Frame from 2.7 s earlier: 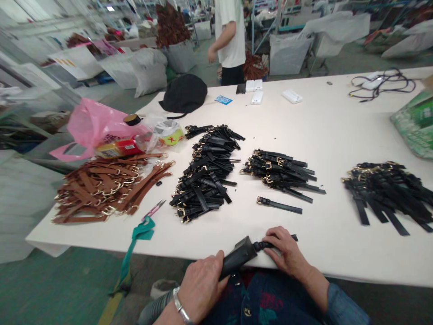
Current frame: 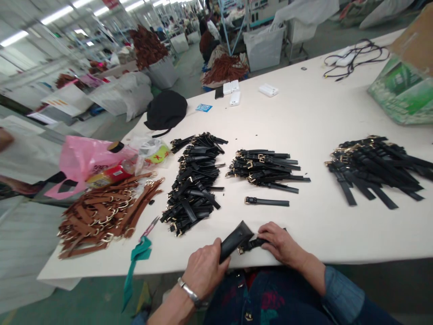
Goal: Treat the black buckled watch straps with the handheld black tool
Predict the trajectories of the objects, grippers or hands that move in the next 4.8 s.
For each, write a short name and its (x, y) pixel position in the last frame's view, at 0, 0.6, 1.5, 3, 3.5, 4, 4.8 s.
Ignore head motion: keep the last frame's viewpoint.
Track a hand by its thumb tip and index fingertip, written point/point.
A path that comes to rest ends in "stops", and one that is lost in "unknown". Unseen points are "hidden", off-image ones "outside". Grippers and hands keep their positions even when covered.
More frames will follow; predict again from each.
black handheld tool with hose: (234, 241) (241, 246) (223, 264) (223, 261) (221, 263) (220, 266) (222, 262)
black buckled watch strap: (260, 241) (266, 238) (260, 243) hidden hidden (258, 243) (278, 217)
left hand: (225, 258)/(220, 251) (232, 261)/(228, 250) (213, 282)/(213, 269) (220, 286)/(216, 277) unknown

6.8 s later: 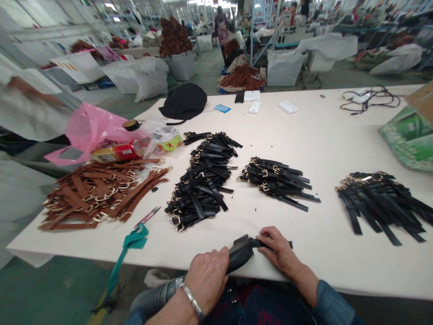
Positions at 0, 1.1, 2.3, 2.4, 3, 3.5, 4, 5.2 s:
black handheld tool with hose: (237, 255) (239, 253) (250, 249) (245, 248) (226, 252) (236, 267) (235, 270) (239, 269)
black buckled watch strap: (269, 244) (269, 245) (273, 245) (271, 245) (266, 248) (272, 252) stops
left hand: (226, 275)/(227, 261) (228, 270)/(226, 258) (237, 269)/(236, 255) (236, 266)/(234, 253) (214, 272)/(210, 264) (223, 288)/(221, 272) (223, 293)/(221, 273) (229, 287)/(226, 275)
right hand: (262, 249)/(256, 240) (267, 252)/(257, 239) (270, 250)/(261, 239) (269, 250)/(261, 239) (267, 248)/(261, 248) (266, 261)/(259, 253) (261, 260)/(261, 264) (270, 255)/(265, 248)

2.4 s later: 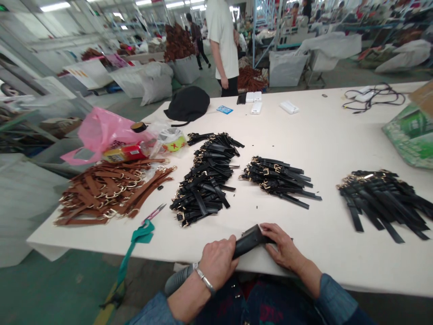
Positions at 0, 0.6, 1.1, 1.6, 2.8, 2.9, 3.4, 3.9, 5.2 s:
black handheld tool with hose: (246, 242) (227, 246) (237, 260) (236, 263) (239, 262) (238, 262) (244, 261) (246, 259) (257, 255)
left hand: (237, 259)/(235, 247) (216, 264)/(212, 256) (224, 279)/(223, 265) (224, 284)/(222, 266) (230, 278)/(227, 268) (229, 280)/(226, 269) (235, 276)/(232, 267) (237, 278)/(234, 266) (245, 270)/(242, 261)
right hand: (269, 245)/(261, 234) (267, 243)/(261, 243) (266, 255)/(260, 248) (261, 254)/(261, 259) (270, 250)/(265, 243) (271, 255)/(264, 244) (270, 252)/(263, 245) (270, 252)/(263, 246) (274, 254)/(267, 241)

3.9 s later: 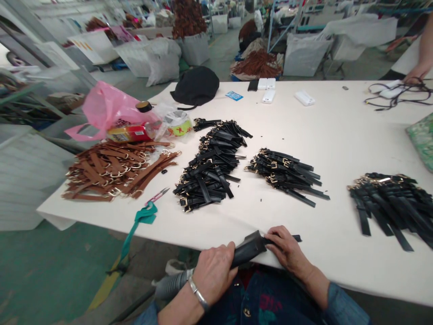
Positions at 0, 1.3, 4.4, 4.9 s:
black handheld tool with hose: (247, 250) (258, 247) hidden hidden
black buckled watch strap: hidden hidden (287, 182) (271, 238)
left hand: (237, 267)/(234, 255) (246, 260)/(243, 251) unknown
right hand: (271, 245)/(265, 239) (275, 248)/(269, 235) (282, 182)/(277, 179) (266, 244)/(258, 229)

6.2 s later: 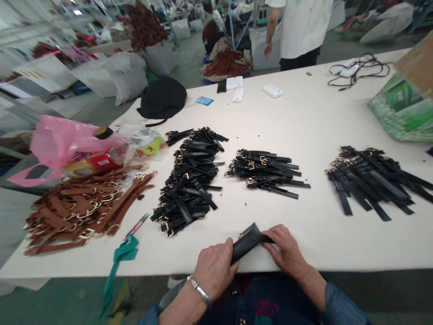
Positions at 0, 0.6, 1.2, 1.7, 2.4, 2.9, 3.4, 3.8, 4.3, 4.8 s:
black handheld tool with hose: (244, 245) (233, 250) (233, 252) (229, 244) (227, 249) (222, 258) (230, 258) (229, 257) (228, 257) (231, 255)
left hand: (234, 260)/(230, 250) (222, 269)/(219, 259) (223, 272)/(219, 261) (222, 262)/(217, 256) (220, 270)/(215, 261) (211, 280)/(207, 272) (220, 276)/(218, 263) (219, 277)/(215, 265) (217, 277)/(215, 262) (220, 273)/(218, 261)
right hand: (266, 244)/(262, 234) (266, 243)/(261, 236) (265, 245)/(262, 237) (264, 244)/(262, 235) (257, 246)/(254, 238) (260, 248)/(255, 246) (257, 245)/(251, 242) (258, 245)/(253, 247) (250, 242)/(251, 247) (258, 239)/(255, 239)

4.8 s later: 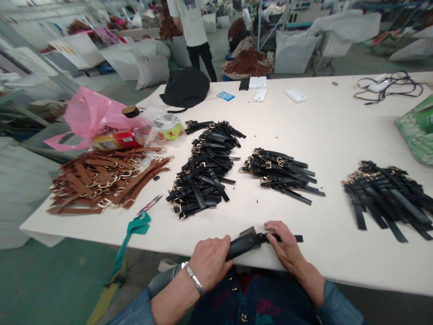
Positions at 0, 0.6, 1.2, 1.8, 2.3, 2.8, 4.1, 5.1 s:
black handheld tool with hose: (242, 245) (242, 243) (245, 243) (247, 243) (250, 240) (246, 241) (240, 233) (234, 241)
left hand: (230, 259)/(228, 248) (229, 257)/(229, 245) (233, 261)/(233, 247) (233, 261)/(233, 247) (235, 256)/(234, 244) (233, 256)/(232, 245) (229, 249)/(226, 243) (223, 257)/(220, 249)

